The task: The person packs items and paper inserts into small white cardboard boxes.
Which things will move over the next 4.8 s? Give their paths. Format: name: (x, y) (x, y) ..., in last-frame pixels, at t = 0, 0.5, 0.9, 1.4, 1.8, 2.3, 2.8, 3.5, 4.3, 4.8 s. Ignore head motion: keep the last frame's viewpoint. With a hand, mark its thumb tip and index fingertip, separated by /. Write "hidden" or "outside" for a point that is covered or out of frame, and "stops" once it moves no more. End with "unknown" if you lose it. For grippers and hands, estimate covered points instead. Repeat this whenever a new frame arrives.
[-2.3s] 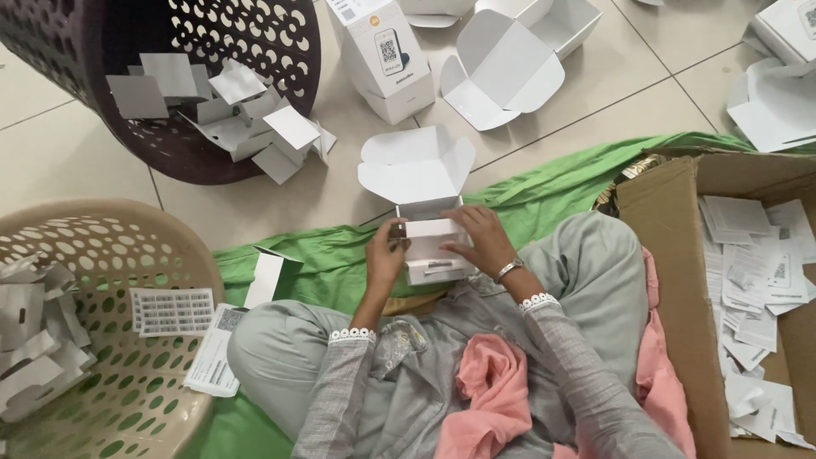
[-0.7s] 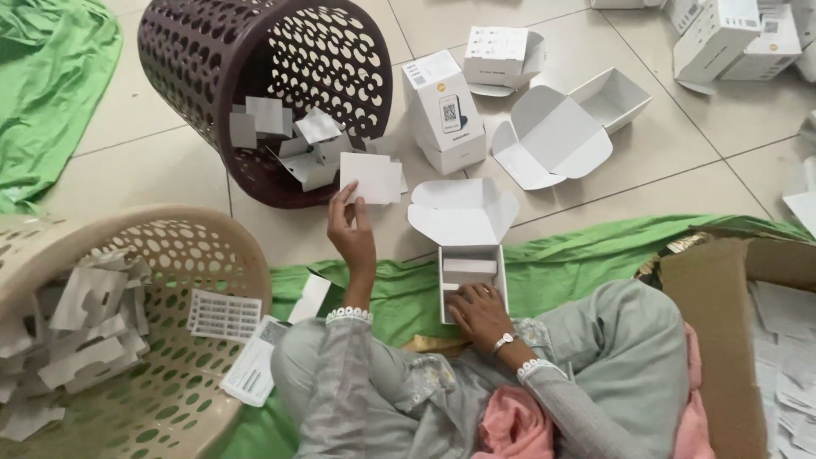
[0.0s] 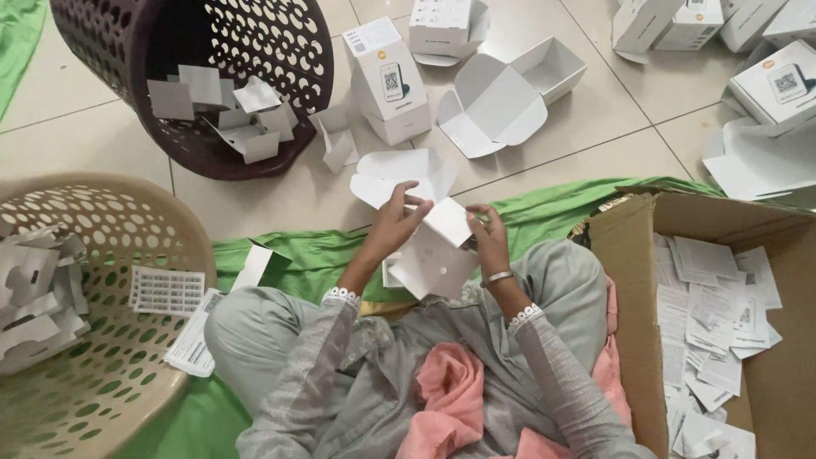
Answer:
white cardboard insert with finger holes: (435, 250) (421, 240) (419, 242) (416, 252) (414, 250) (411, 249) (413, 250) (413, 251) (409, 239) (410, 240)
left hand: (429, 207)/(422, 189) (402, 221)/(399, 211) (408, 208)/(407, 204) (404, 217)/(404, 212) (402, 217)/(403, 213) (400, 214)/(402, 210) (397, 216)/(400, 207) (392, 219)/(394, 211) (376, 214)/(368, 220) (344, 208)/(371, 200)
right hand: (464, 216)/(460, 207) (463, 226)/(457, 220) (443, 213)/(438, 202) (434, 227)/(433, 221) (434, 223)/(430, 222) (432, 228)/(430, 218) (429, 229)/(430, 217) (425, 225)/(428, 218) (413, 252)/(432, 207) (421, 256)/(416, 225)

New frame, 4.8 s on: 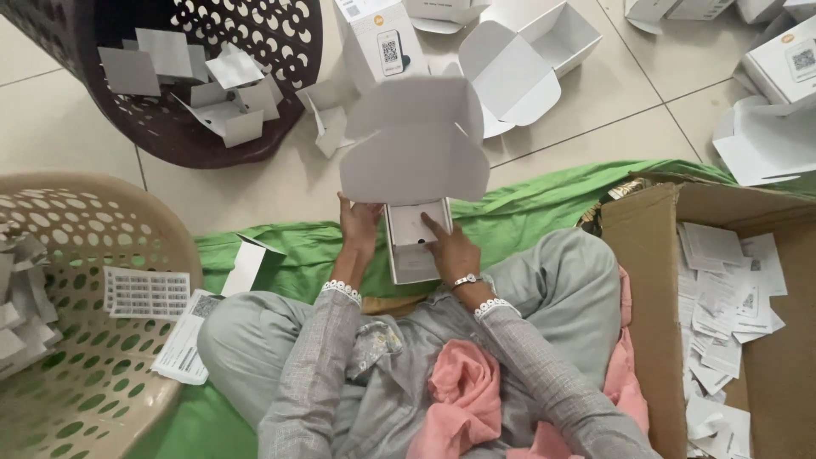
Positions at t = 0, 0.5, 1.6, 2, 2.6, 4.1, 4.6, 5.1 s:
white product box with QR-printed lid: (417, 227) (424, 238) (427, 240) (429, 243) (423, 254) hidden hidden hidden
white product box with QR-printed lid: (384, 48) (384, 48) (384, 48) (384, 48) (384, 48) (384, 48) (375, 41) (401, 82)
left hand: (341, 193)/(369, 183) (375, 219)/(384, 204) (393, 225)/(392, 200) (381, 212)/(389, 207) (400, 249)/(389, 216) (344, 155)/(340, 151) (366, 169)/(361, 161) (368, 175)/(334, 149)
right hand: (427, 247)/(422, 214) (489, 230)/(488, 222) (485, 218)/(474, 213) (482, 214)/(469, 219) (450, 243)/(456, 228) outside (361, 93)/(412, 34) (420, 109)/(440, 70)

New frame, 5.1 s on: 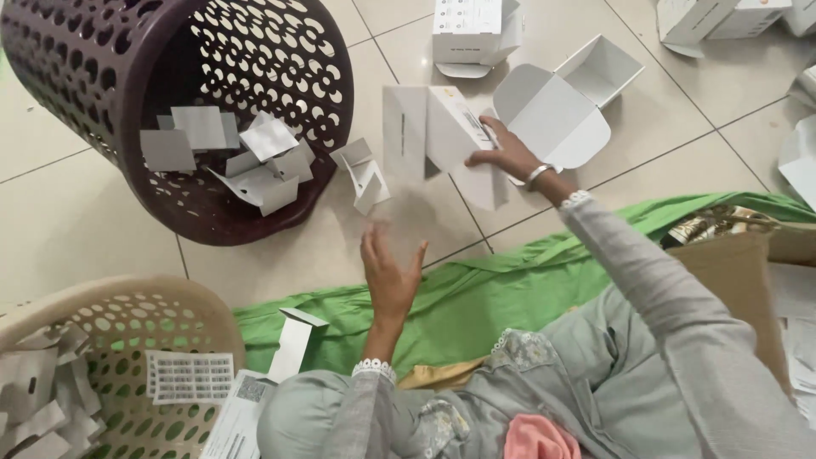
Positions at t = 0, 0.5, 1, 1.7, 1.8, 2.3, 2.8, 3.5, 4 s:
white product box with QR-printed lid: (446, 138) (480, 278) (477, 306) (457, 286) stops
bunch of paper leaflets with QR code: hidden hidden hidden hidden hidden (748, 339) (775, 337) (772, 292) (786, 301)
left hand: (425, 245)/(387, 222) (463, 292)/(413, 231) (445, 282)/(428, 264) (686, 261)/(682, 228) (790, 276)/(789, 244) (743, 303)/(704, 284) (766, 289)/(726, 285) (737, 274)/(733, 272) (742, 277)/(743, 279)
right hand: (469, 164)/(483, 118) (557, 277)/(542, 239) (483, 272)/(461, 249) (799, 301)/outside (767, 319)/(807, 310) (698, 360)/(766, 342) (789, 337)/(789, 325) outside outside

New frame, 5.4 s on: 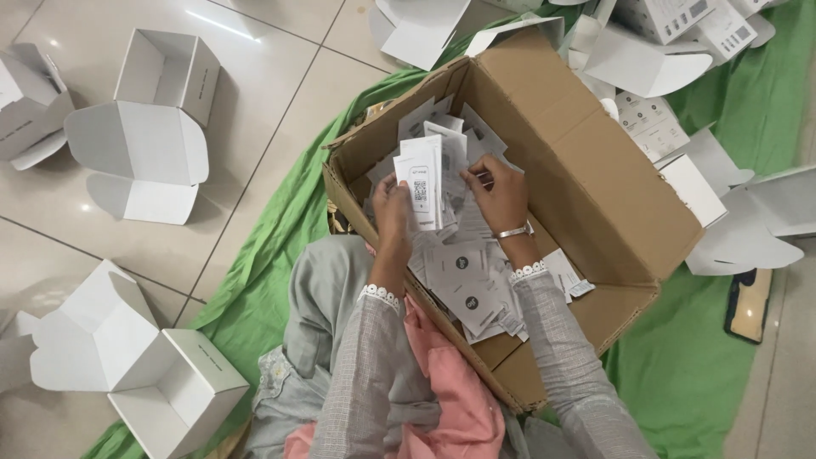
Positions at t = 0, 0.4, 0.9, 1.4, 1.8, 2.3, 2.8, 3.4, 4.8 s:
bunch of paper leaflets with QR code: (421, 186) (418, 184) (300, 290) (178, 360) (178, 404) stops
small white sachet: (474, 176) (448, 163) (370, 239) (215, 389) hidden hidden hidden hidden hidden
left hand: (403, 184)/(400, 175) (405, 182)/(403, 171) (282, 287)/(286, 273) (167, 366)/(155, 363) outside/(25, 453) outside outside outside outside
right hand: (462, 173)/(472, 174) (452, 173)/(461, 176) (379, 233)/(384, 224) (217, 378)/(210, 373) outside outside outside outside outside

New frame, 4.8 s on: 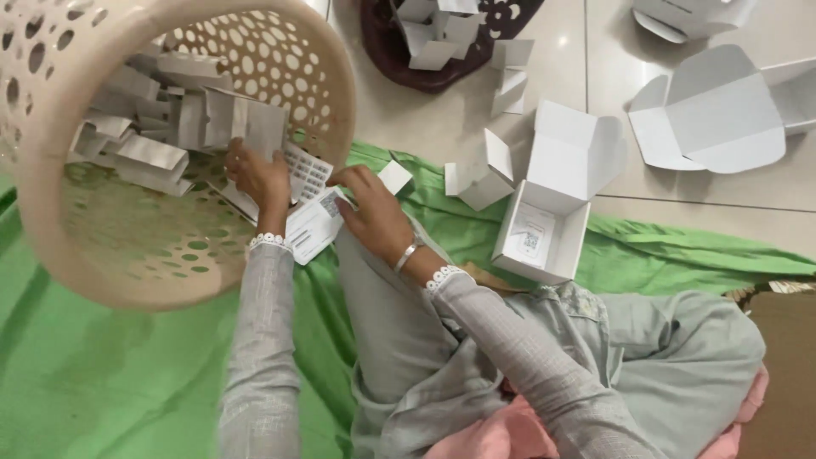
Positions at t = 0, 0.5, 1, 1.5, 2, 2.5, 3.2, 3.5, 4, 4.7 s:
white product box with QR-printed lid: (544, 224) (544, 224) (544, 224) (544, 224) (544, 224) (544, 224) (551, 230) (550, 231) (559, 225) (574, 218)
white cardboard insert with finger holes: (483, 176) (483, 176) (483, 176) (483, 176) (483, 176) (483, 176) (483, 176) (483, 176) (488, 144) (523, 145)
white notched cardboard insert: (258, 134) (309, 142) (496, 162) (488, 170) (541, 186) (546, 228) (553, 223) (564, 220) (560, 220) (563, 227)
narrow folded white cardboard insert: hidden (272, 118) (340, 127) (430, 138) (553, 154) (595, 123) stops
left hand: (283, 154)/(242, 139) (322, 164)/(298, 153) (455, 146)/(466, 149) (456, 158)/(462, 153) (444, 130)/(424, 109) (529, 186)/(524, 170) (522, 198)/(521, 188) (520, 198)/(518, 188) (490, 137)/(472, 119) (516, 148)/(507, 130)
right hand: (347, 198)/(341, 181) (352, 199)/(358, 179) (488, 199)/(511, 177) (488, 187)/(527, 167) (542, 199)/(579, 175) (557, 213)/(562, 186) (545, 220)/(555, 202) (523, 231)/(526, 229) (520, 228)/(523, 237) (599, 213)/(592, 208)

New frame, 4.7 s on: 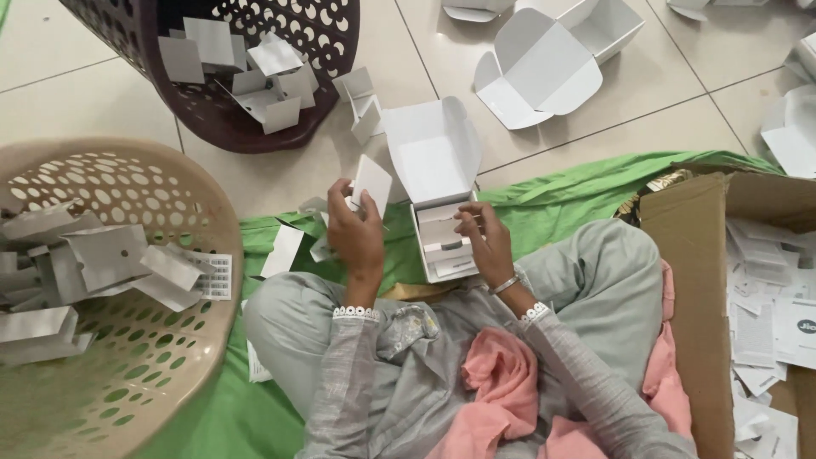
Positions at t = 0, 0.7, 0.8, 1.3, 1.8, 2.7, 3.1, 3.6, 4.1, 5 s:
white product box with QR-printed lid: (449, 229) (449, 229) (449, 229) (449, 229) (449, 229) (448, 225) (451, 223) (462, 234) (458, 232) (441, 248)
white cardboard insert with finger holes: (369, 190) (474, 246) (472, 241) (460, 236) (455, 234) (446, 224) (444, 221) hidden hidden hidden
left hand: (367, 194)/(350, 183) (460, 219)/(450, 199) (457, 211)/(451, 205) (437, 189)/(439, 196) (446, 208)/(444, 209) (384, 190)/(398, 184) (402, 200)/(410, 186) (403, 210)/(409, 196) (404, 203)/(416, 198) (422, 234)/(410, 221)
right hand: (465, 215)/(461, 211) (492, 222)/(479, 215) (490, 218)/(477, 210) (481, 210)/(473, 207) (467, 212)/(471, 204) (452, 243)/(451, 217) (450, 243)/(448, 218) (503, 238)/(509, 224) (502, 221)/(500, 209) (453, 241)/(461, 232)

